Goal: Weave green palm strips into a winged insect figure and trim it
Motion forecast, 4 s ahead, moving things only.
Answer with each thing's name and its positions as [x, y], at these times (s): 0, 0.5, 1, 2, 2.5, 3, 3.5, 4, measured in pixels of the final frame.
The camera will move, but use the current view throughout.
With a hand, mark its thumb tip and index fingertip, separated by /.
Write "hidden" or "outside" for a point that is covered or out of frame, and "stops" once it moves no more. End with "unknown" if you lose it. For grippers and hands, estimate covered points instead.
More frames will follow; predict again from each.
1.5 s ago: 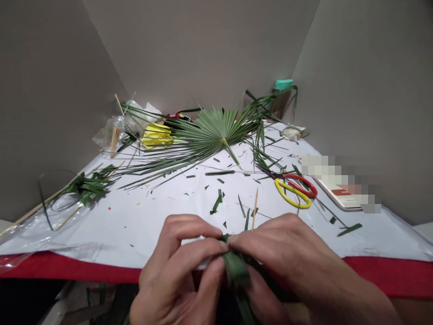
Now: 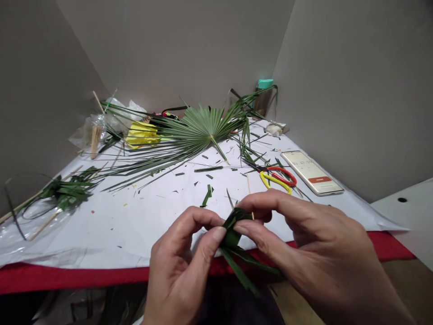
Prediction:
woven green palm-strip insect figure: [231, 238] [228, 229] [234, 243] [234, 236] [221, 225] [217, 230] [228, 238] [237, 234]
thin wooden skewer: [250, 197] [255, 188] [253, 196] [231, 219] [234, 228] [238, 239] [240, 185] [240, 184]
left hand: [221, 223]/[222, 230] [220, 216]/[221, 221] [229, 224]/[226, 242] [231, 216]/[226, 231] [215, 206]/[215, 216] [211, 212]/[209, 222] [226, 224]/[219, 224] [238, 229]/[239, 233]
right hand: [246, 215]/[242, 213] [240, 218]/[230, 208] [253, 237]/[234, 222] [243, 244]/[226, 234] unknown

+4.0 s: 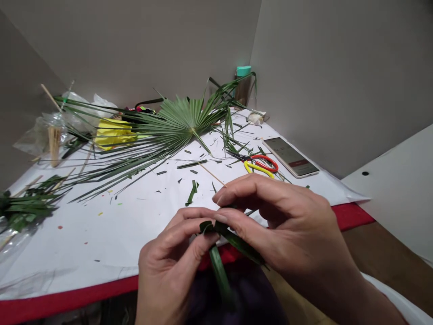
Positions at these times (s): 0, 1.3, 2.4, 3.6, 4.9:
woven green palm-strip insect figure: [216, 231] [239, 236] [242, 256] [227, 239] [226, 234]
thin wooden skewer: [215, 178] [239, 168] [224, 188] [228, 176] [234, 207]
left hand: [219, 225]/[219, 229] [241, 231]/[241, 223] [249, 256]/[243, 246] [235, 241]/[225, 231] [227, 226]/[219, 217]
right hand: [222, 204]/[221, 209] [245, 201]/[246, 200] [235, 213]/[233, 213] [226, 217]/[227, 196] [222, 227]/[220, 222]

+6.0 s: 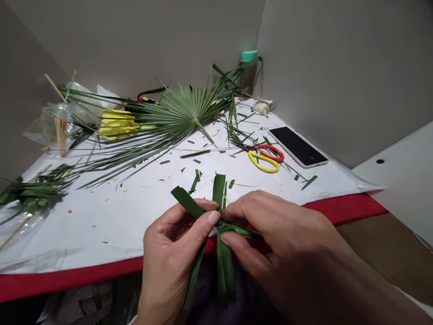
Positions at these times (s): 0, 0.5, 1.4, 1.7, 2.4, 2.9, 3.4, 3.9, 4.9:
thin wooden skewer: [225, 196] [238, 199] [227, 216] [224, 213] [223, 213] [223, 215] [224, 217] [223, 210] [227, 212]
left hand: [221, 207]/[215, 209] [217, 202]/[206, 198] [218, 204]/[210, 208] [220, 205]/[211, 209] [222, 204]/[217, 212] [221, 206]/[216, 213] [220, 208]/[215, 213] [219, 210]/[214, 211] [218, 198]/[209, 197]
right hand: [233, 228]/[226, 233] [261, 213]/[242, 234] [255, 225]/[240, 219] [250, 236]/[237, 213] [247, 252]/[231, 214] [229, 236]/[212, 208] [250, 251]/[226, 223] [260, 249]/[229, 217] unknown

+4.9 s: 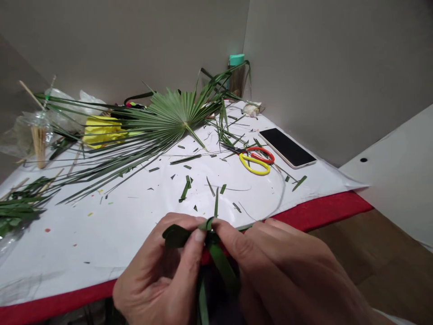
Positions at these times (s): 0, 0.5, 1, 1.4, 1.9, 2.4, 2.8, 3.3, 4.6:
woven green palm-strip insect figure: [208, 237] [210, 233] [209, 240] [199, 238] [193, 236] [192, 232] [191, 235] [189, 233] [202, 244]
thin wooden skewer: [213, 226] [216, 226] [227, 241] [213, 243] [203, 232] [201, 226] [205, 232] [203, 231] [210, 231]
left hand: [202, 213]/[194, 211] [208, 222]/[201, 223] [200, 228]/[199, 231] [191, 228]/[195, 235] [186, 226]/[191, 234] [185, 222]/[188, 228] [186, 224]/[188, 230] [187, 219]/[186, 225] [202, 223]/[197, 227]

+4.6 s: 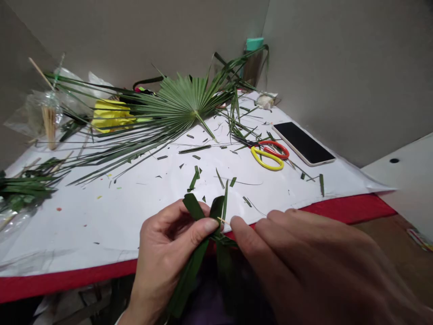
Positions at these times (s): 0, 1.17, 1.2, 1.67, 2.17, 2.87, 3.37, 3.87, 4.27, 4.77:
woven green palm-strip insect figure: [216, 235] [222, 244] [223, 244] [226, 247] [228, 247] [232, 250] [228, 245] [230, 247] [230, 241] [231, 233]
thin wooden skewer: [226, 223] [237, 229] [238, 230] [244, 238] [245, 237] [246, 239] [243, 236] [240, 234] [238, 232] [242, 225]
left hand: [217, 214]/[211, 217] [232, 225]/[223, 228] [233, 226]/[224, 228] [234, 227]/[230, 230] [235, 227]/[232, 226] [240, 233]/[232, 234] [237, 231]/[230, 235] [239, 230]/[230, 237] [241, 226]/[232, 231] [240, 225]/[235, 215]
right hand: [253, 255]/[227, 235] [261, 237]/[266, 264] [262, 237]/[265, 265] [242, 258]/[239, 253] [257, 255]/[254, 266] [270, 258]/[270, 273] [265, 251]/[255, 261] unknown

